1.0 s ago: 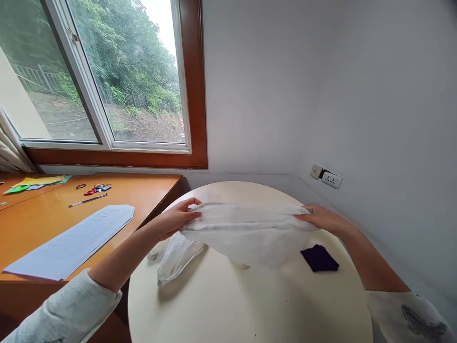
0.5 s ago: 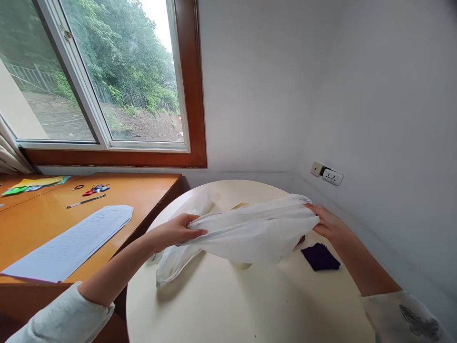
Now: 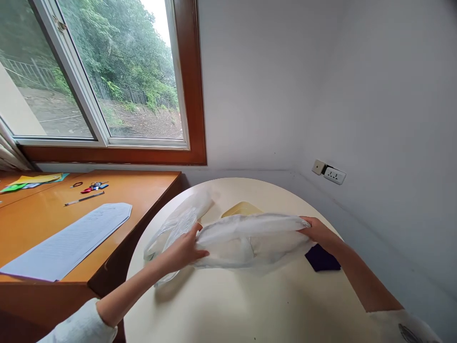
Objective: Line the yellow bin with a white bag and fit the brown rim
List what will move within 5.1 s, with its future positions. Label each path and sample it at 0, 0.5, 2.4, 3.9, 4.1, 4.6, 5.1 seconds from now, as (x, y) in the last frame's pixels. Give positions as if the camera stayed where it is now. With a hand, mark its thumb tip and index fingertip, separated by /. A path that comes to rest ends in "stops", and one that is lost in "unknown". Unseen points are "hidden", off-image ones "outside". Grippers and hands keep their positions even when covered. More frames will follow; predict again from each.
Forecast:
white plastic bag: (250, 242) (246, 251) (245, 253) (239, 269) (240, 273) (241, 284) (239, 286)
left hand: (207, 251)/(205, 233) (227, 240)/(222, 223) (215, 226)/(219, 222) (217, 229)/(216, 225) (208, 226)/(205, 214) (217, 260)/(212, 271) unknown
right hand: (294, 229)/(289, 225) (275, 230)/(273, 218) (274, 237)/(266, 229) (265, 233)/(264, 237) (275, 229)/(278, 222) (258, 259)/(265, 269) (267, 272)/(270, 275)

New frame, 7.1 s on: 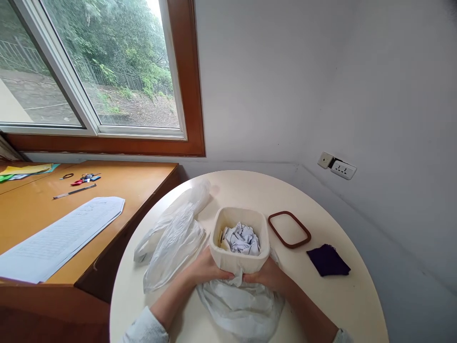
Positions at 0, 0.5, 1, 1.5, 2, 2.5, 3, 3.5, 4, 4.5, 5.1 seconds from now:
white plastic bag: (239, 303) (240, 302) (240, 295) (242, 286) stops
brown square rim: (289, 230) (289, 230) (289, 230) (289, 230) (279, 228) (281, 222) (293, 212) (252, 188) (233, 228) (234, 207) (240, 218)
left hand: (235, 279)/(237, 243) (234, 268)/(228, 232) (225, 255)/(226, 232) (209, 240)/(210, 219) (211, 238)/(211, 222) (209, 234)/(211, 228) (202, 227)/(204, 224) (185, 172)/(210, 167) (207, 184)/(226, 183) (217, 190)/(219, 179) (216, 200)/(218, 201)

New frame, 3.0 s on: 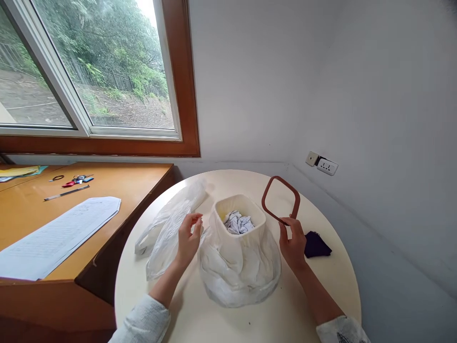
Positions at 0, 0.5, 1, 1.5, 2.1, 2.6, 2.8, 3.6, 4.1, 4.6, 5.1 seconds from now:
brown square rim: (281, 200) (245, 178) (230, 213) (230, 196) (235, 208) stops
left hand: (200, 218)/(202, 216) (187, 165)/(208, 162) (207, 175)/(222, 175) (214, 182)/(216, 172) (214, 193)/(215, 193) (213, 196)/(214, 197) (215, 198)/(215, 201) (214, 199)/(215, 202) (214, 200)/(215, 203) (214, 201)/(216, 202) (217, 204)/(212, 208)
right hand: (282, 225)/(279, 220) (258, 206)/(255, 198) (250, 209)/(257, 216) (245, 199)/(242, 181) (251, 190)/(250, 179) (252, 200)/(244, 187) (256, 201)/(243, 189) (254, 200)/(242, 190) (251, 203)/(242, 193) (252, 203)/(243, 192) (270, 194)/(268, 179)

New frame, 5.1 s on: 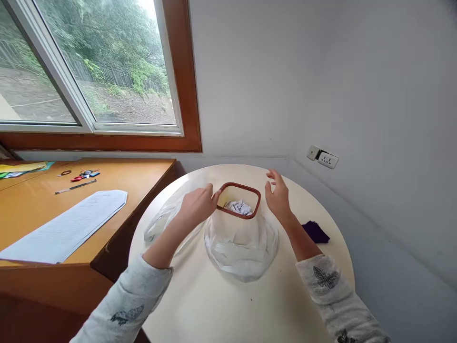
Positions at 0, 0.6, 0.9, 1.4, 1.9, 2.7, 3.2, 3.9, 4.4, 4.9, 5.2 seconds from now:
white plastic bag: (241, 248) (241, 236) (248, 229) (244, 221) (242, 222) (251, 219) (235, 210) (231, 202) (227, 199) stops
pale yellow bin: (238, 212) (236, 204) (235, 199) (238, 203) (238, 203) (241, 199) (231, 189) (225, 182) stops
brown square rim: (238, 200) (234, 191) (237, 188) (238, 190) (238, 190) (242, 187) (231, 178) (224, 172) stops
purple cloth: (315, 232) (315, 232) (315, 232) (315, 232) (315, 232) (315, 232) (315, 232) (315, 232) (315, 232) (262, 242) (225, 226)
left hand: (220, 193)/(215, 197) (238, 207)/(231, 214) (253, 187)/(252, 192) (218, 236)/(225, 221) (218, 246)/(226, 230) (246, 215)/(222, 196) (231, 204)/(217, 193) (224, 197)/(210, 187) (230, 217)/(233, 220) (216, 225)/(214, 233) (213, 224)/(210, 234)
right hand: (269, 184)/(268, 170) (264, 260)/(253, 258) (276, 238)/(264, 229) (248, 253)/(235, 245) (263, 255)/(247, 245) (268, 234)/(269, 211) (240, 211)/(242, 193) (238, 202)/(239, 188) (295, 228)/(286, 219) (256, 256)/(252, 240) (210, 243)/(213, 224)

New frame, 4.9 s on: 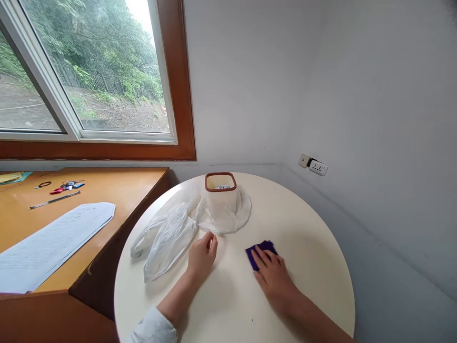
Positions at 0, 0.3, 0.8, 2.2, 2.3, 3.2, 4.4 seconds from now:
purple cloth: (261, 254) (222, 239) stops
left hand: (213, 238)/(212, 248) (210, 238)/(207, 248) (210, 237)/(207, 248) (209, 237)/(206, 248) (209, 238)/(205, 249) (222, 305)/(229, 268) (222, 302)/(230, 268)
right hand: (256, 271)/(251, 252) (207, 258)/(210, 237) (208, 254)/(207, 234) (235, 237)/(239, 243) (237, 235)/(245, 241) (257, 292)/(248, 261) (255, 290)/(244, 262)

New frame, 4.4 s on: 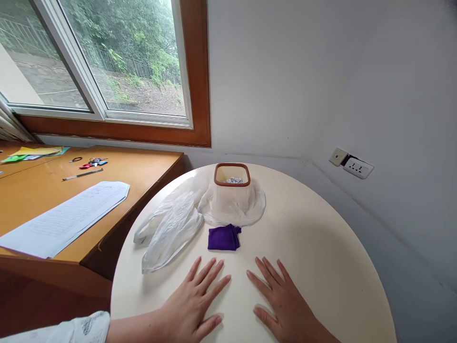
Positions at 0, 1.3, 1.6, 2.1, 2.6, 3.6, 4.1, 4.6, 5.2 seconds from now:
white plastic bag: (233, 206) (233, 206) (233, 206) (228, 209) (266, 270) (271, 322) (271, 322) (271, 322) (269, 315)
pale yellow bin: (232, 188) (232, 188) (232, 188) (234, 191) (270, 235) (261, 252) (259, 248) (258, 249) (259, 246)
brown square rim: (232, 174) (232, 174) (232, 174) (235, 177) (275, 219) (267, 239) (268, 233) (334, 221) (319, 249)
purple cloth: (224, 238) (297, 264) (216, 251) (208, 253) (196, 250) (198, 246) stops
left hand: (218, 319)/(231, 279) (208, 312)/(214, 321) (202, 314)/(210, 319) (214, 298)/(220, 264) (226, 280)/(211, 238) (255, 286)/(232, 223) (254, 286)/(234, 224) (255, 286)/(230, 223) (246, 283)/(230, 223)
right hand: (258, 310)/(249, 273) (281, 285)/(277, 255) (204, 273)/(198, 252) (243, 189)/(241, 188) (296, 249)/(287, 247) (295, 263)/(287, 262) (295, 273)/(286, 270) (344, 253)/(338, 244) (331, 277)/(322, 268)

